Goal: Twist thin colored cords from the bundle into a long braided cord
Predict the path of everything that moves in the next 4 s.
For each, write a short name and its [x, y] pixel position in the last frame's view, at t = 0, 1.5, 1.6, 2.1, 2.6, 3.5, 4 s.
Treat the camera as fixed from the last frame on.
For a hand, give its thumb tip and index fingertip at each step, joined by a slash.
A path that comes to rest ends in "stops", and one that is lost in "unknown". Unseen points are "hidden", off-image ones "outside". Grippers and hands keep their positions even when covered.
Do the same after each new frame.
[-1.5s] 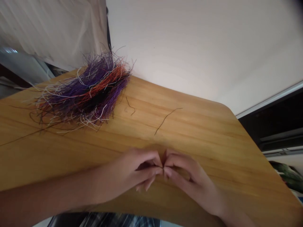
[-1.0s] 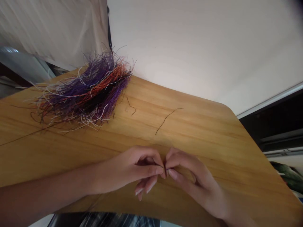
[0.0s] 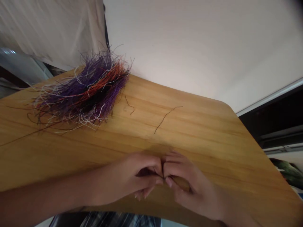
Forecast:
thin purple cord: [162, 177] [163, 167] [163, 166] [165, 169] [165, 168] [165, 171] [162, 159]
left hand: [162, 179]/[164, 188] [165, 168]/[160, 178] [164, 167]/[160, 177] [165, 170]/[162, 181] [165, 169]/[161, 180] [166, 172]/[160, 182] [163, 161]/[162, 172]
right hand: [169, 183]/[175, 189] [167, 170]/[168, 168] [167, 168]/[169, 168] [167, 171]/[169, 168] [167, 171]/[168, 167] [168, 171]/[169, 170] [171, 162]/[164, 157]

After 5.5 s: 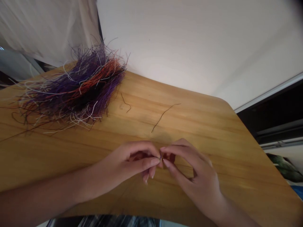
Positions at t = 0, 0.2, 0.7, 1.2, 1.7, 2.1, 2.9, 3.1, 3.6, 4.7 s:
thin purple cord: [161, 158] [162, 159] [157, 155] [161, 169] [156, 159] [160, 159] [157, 155] [157, 153] [159, 158] [160, 154]
left hand: [160, 160]/[160, 169] [160, 162]/[162, 171] [159, 156]/[157, 166] [162, 170]/[157, 179] [161, 162]/[159, 171] [160, 161]/[157, 172] [158, 157]/[156, 166] [158, 155]/[156, 163] [159, 159]/[157, 169] [159, 157]/[158, 166]
right hand: [166, 161]/[162, 155] [166, 159]/[163, 160] [167, 165]/[164, 161] [163, 174]/[163, 171] [167, 157]/[166, 154] [166, 162]/[164, 157] [166, 153]/[162, 157] [168, 156]/[160, 153] [164, 160]/[162, 161] [169, 158]/[165, 150]

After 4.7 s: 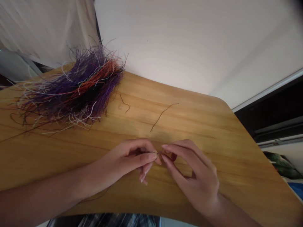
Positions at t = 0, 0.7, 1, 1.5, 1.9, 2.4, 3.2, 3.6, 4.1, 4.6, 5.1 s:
thin purple cord: [159, 153] [159, 154] [160, 157] [159, 161] [159, 162] [158, 157] [161, 163] [162, 163] [163, 170] [161, 170] [161, 166]
left hand: [158, 155]/[156, 164] [158, 155]/[157, 165] [157, 158]/[156, 169] [160, 162]/[155, 171] [160, 162]/[154, 171] [160, 159]/[157, 169] [162, 163]/[156, 173] [162, 164]/[158, 175] [160, 168]/[158, 182] [162, 170]/[159, 179] [161, 166]/[156, 176]
right hand: [167, 156]/[163, 149] [164, 156]/[162, 159] [166, 163]/[161, 163] [166, 168]/[161, 166] [164, 168]/[166, 166] [165, 163]/[161, 156] [168, 164]/[161, 158] [166, 166]/[164, 166] [168, 177]/[166, 175] [165, 177]/[161, 170] [163, 170]/[163, 167]

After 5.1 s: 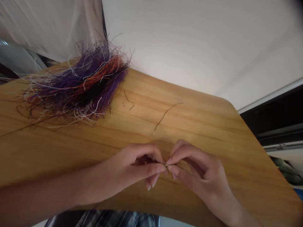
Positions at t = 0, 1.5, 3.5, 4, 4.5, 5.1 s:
thin purple cord: [166, 166] [166, 163] [165, 153] [164, 153] [162, 152] [162, 149]
right hand: [168, 170]/[169, 167] [168, 166]/[169, 162] [167, 159]/[169, 151] [163, 159]/[170, 153] [164, 156]/[166, 150] [164, 153]/[164, 149]

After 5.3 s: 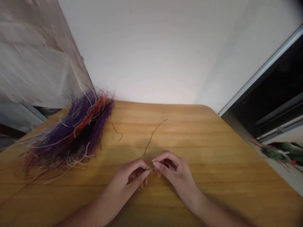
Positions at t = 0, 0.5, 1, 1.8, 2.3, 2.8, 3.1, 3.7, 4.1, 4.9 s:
thin purple cord: [150, 169] [143, 174] [139, 157] [129, 173] [138, 147] [139, 150] [145, 150] [134, 139] [138, 143] [136, 155]
thin dark cord: [153, 134] [153, 134] [153, 134] [153, 134] [178, 166] outside stops
left hand: [151, 170]/[149, 179] [153, 182]/[152, 190] [138, 137]/[139, 137] [131, 130]/[133, 131] [128, 128]/[131, 130] [117, 122]/[120, 125] [118, 123]/[121, 126] [122, 129]/[129, 129] [134, 137]/[141, 138] [121, 123]/[124, 128]
right hand: [155, 162]/[156, 164] [145, 177]/[145, 178] [137, 141]/[137, 141] [156, 163]/[151, 163] [137, 159]/[138, 150] [160, 179]/[148, 198] [170, 176]/[157, 185] [140, 147]/[138, 137] [140, 149]/[134, 150] [143, 178]/[137, 183]

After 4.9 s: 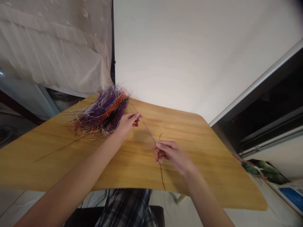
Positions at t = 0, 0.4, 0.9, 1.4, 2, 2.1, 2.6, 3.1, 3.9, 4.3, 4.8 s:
thin purple cord: [150, 134] [150, 135] [148, 132] [152, 144] [150, 146] [150, 147] [143, 140] [141, 153] [148, 159] [142, 163] [161, 130]
thin dark cord: [160, 166] [160, 166] [160, 166] [160, 166] [145, 156] [144, 157] [148, 152] [150, 149] [147, 155] [144, 153] [161, 130]
left hand: [140, 113]/[141, 117] [140, 113]/[141, 117] [144, 118]/[145, 120] [145, 121]/[146, 122] [144, 120]/[145, 121] [144, 120]/[145, 121] [147, 122]/[148, 124] [149, 123]/[150, 126] [151, 125]/[153, 128] [152, 125]/[152, 128] [160, 135]/[160, 138]
right hand: [157, 144]/[151, 148] [157, 146]/[155, 157] [164, 161]/[158, 168] [167, 192]/[160, 183] [174, 205]/[161, 190] [175, 202]/[165, 190] [199, 127]/[195, 125] [151, 121]/[150, 122] [151, 121]/[150, 122] [151, 121]/[149, 123] [167, 116]/[166, 117]

